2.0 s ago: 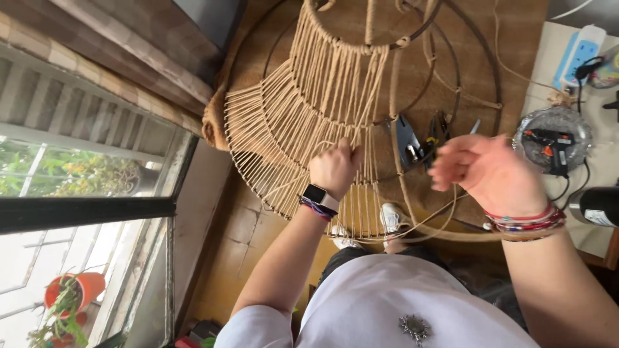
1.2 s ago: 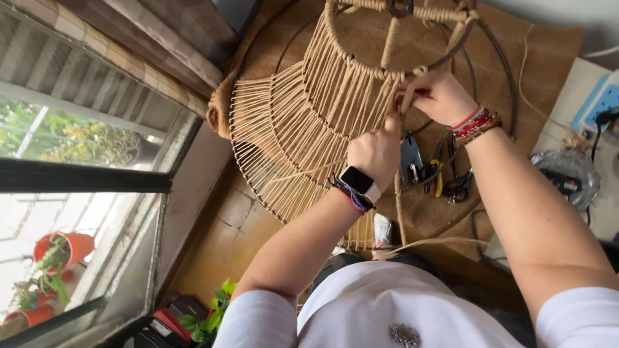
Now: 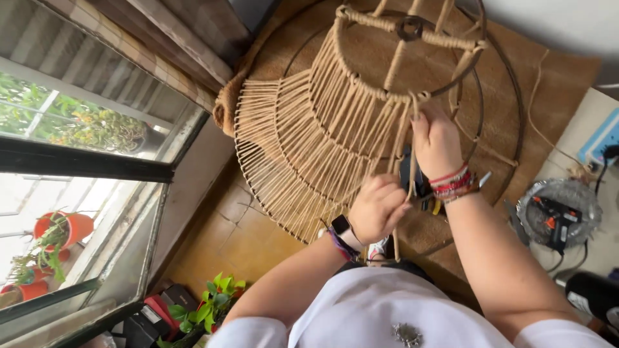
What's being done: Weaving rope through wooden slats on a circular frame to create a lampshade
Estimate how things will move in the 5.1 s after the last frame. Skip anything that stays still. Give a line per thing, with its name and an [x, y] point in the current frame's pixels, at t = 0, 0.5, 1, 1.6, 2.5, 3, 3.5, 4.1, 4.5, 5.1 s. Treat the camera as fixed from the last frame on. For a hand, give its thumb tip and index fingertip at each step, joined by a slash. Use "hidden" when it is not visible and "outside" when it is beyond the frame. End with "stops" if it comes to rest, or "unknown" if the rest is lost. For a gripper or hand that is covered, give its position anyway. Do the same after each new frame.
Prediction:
long jute rope strand: [413, 159] [415, 184] [434, 196] [391, 207] [389, 208] [387, 214] [380, 217] [398, 236] [394, 226] [419, 251]
left hand: [406, 204]/[397, 210] [387, 206]/[383, 194] [382, 211]/[371, 202] [383, 215]/[382, 219] [385, 218]/[385, 222] [392, 220]/[384, 233] [380, 216]/[382, 226] [390, 229]/[374, 220] [391, 225]/[389, 229] [373, 212]/[360, 203]
right hand: [414, 116]/[415, 115] [418, 215]/[414, 210] [428, 228]/[409, 212] [391, 248]/[394, 255] [388, 253]/[396, 256] [395, 259]/[394, 264] [395, 255]/[391, 252] [406, 227]/[394, 222] [393, 263]/[383, 255] [436, 243]/[411, 222]

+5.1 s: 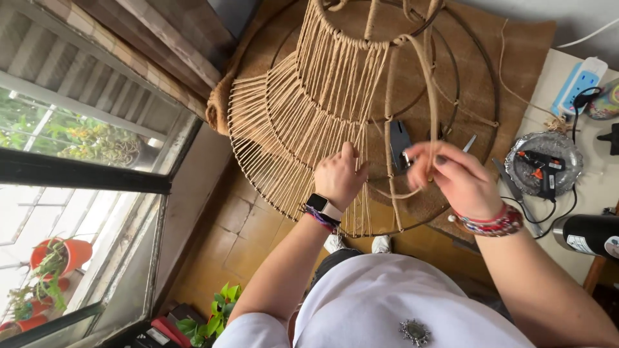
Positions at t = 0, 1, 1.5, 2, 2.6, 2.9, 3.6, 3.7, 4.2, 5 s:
long jute rope strand: [416, 189] [388, 222] [368, 129] [372, 126] [387, 109] [386, 177] [395, 203] [400, 206] [384, 205] [382, 198]
left hand: [369, 167]/[356, 160] [359, 175]/[369, 142] [368, 169]/[367, 140] [391, 153]/[388, 146] [366, 187]/[363, 161] [366, 167]/[384, 156] [382, 200]/[383, 217] [385, 210]/[372, 217] [381, 199]/[388, 215] [374, 198]/[388, 209]
right hand: [429, 169]/[404, 155] [400, 220]/[402, 223] [370, 126]/[375, 121] [368, 129]/[376, 125] [399, 115]/[389, 116] [381, 207]/[373, 217] [410, 246]/[410, 245] [405, 182]/[393, 185] [401, 228]/[400, 229] [392, 233]/[397, 238]

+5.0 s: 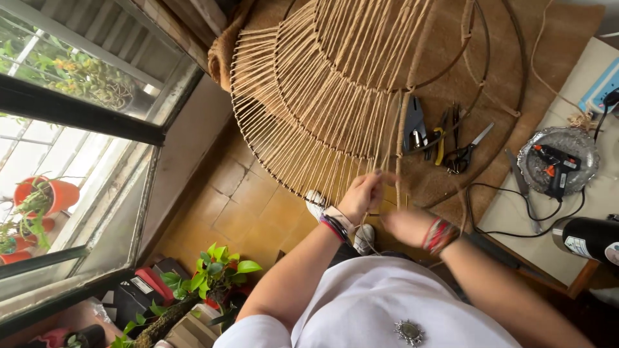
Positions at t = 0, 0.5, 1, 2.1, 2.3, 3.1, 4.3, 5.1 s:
long jute rope strand: [385, 174] [427, 153] [446, 167] [430, 169] [397, 187] [403, 191] [381, 167] [379, 167]
left hand: [377, 173]/[390, 186] [382, 183]/[372, 189] [381, 185]/[367, 187] [382, 178]/[384, 183] [395, 179]/[399, 196] [386, 181]/[383, 187] [381, 167]/[391, 178] [376, 170]/[380, 178]
right hand: [389, 212]/[394, 218] [432, 183]/[423, 197] [463, 169]/[440, 165] [445, 200]/[431, 201] [417, 224]/[416, 221] [434, 194]/[421, 193] [423, 206]/[417, 203] [401, 95]/[406, 108]

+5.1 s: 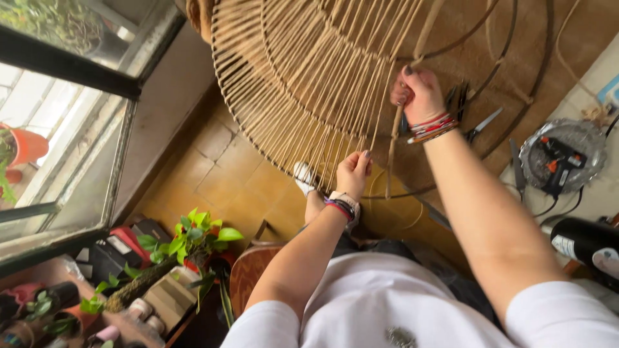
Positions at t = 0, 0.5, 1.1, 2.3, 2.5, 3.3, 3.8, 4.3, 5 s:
wire lampshade frame with woven rope: [368, 48] [371, 19] [371, 33] stops
long jute rope strand: [370, 150] [347, 125] [341, 125] [329, 160] [434, 145] [354, 134] [344, 142] [331, 134] [395, 124]
left hand: [367, 152]/[370, 162] [344, 133]/[346, 128] [341, 128]/[348, 136] [321, 137]/[333, 141] [323, 150]/[328, 162] [326, 180]/[318, 180] [321, 184]/[313, 183] [312, 161]/[314, 172] [324, 173]/[317, 174]
right hand: [405, 69]/[408, 85] [412, 44]/[393, 78] [390, 93]/[397, 89] [301, 168]/[292, 167] [398, 171]/[391, 165] [361, 139]/[350, 145] [359, 124]/[349, 118] [346, 124]/[339, 121] [379, 156]/[368, 151]

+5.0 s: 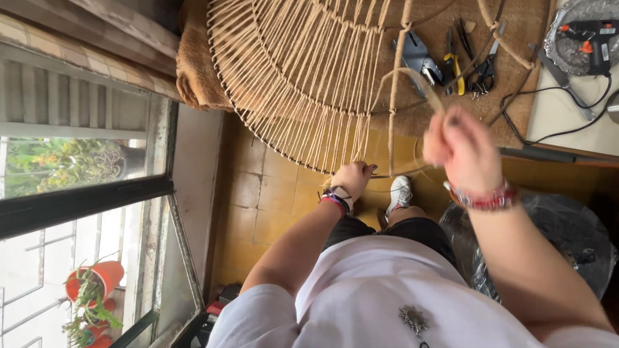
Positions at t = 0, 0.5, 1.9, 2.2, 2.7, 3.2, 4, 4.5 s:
long jute rope strand: [426, 92] [391, 154] [380, 167] [461, 76] [400, 153] [408, 156] [386, 151] [373, 183]
left hand: [374, 169]/[368, 173] [381, 174]/[373, 181] [379, 166]/[385, 184] [376, 173]/[364, 178] [371, 172]/[361, 179] [376, 173]/[362, 181] [356, 169]/[354, 169] [373, 184]/[380, 186]
right hand: [438, 129]/[425, 130] [431, 92]/[421, 88] [396, 198]/[393, 202] [455, 114]/[446, 107] [420, 125]/[417, 128] [416, 124]/[399, 126] [417, 150]/[410, 151] [388, 200]/[379, 197]

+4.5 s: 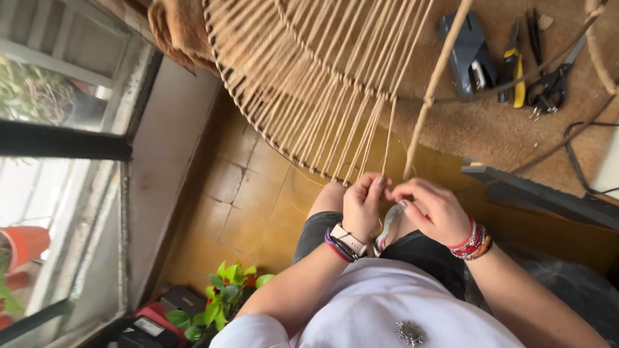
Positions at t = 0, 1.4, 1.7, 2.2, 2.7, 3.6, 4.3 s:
long jute rope strand: [385, 176] [381, 161] [394, 162] [401, 207] [394, 204] [392, 206] [419, 196]
left hand: [383, 178]/[393, 182] [389, 124]/[393, 124] [397, 141]/[401, 144] [375, 205]/[386, 208] [389, 207]/[366, 206] [386, 211]/[379, 226] [383, 201]/[370, 199]
right hand: [402, 201]/[391, 196] [386, 165]/[382, 161] [390, 175]/[387, 168] [408, 258]/[398, 262] [407, 227]/[394, 215] [400, 232]/[398, 225] [424, 232]/[411, 224]

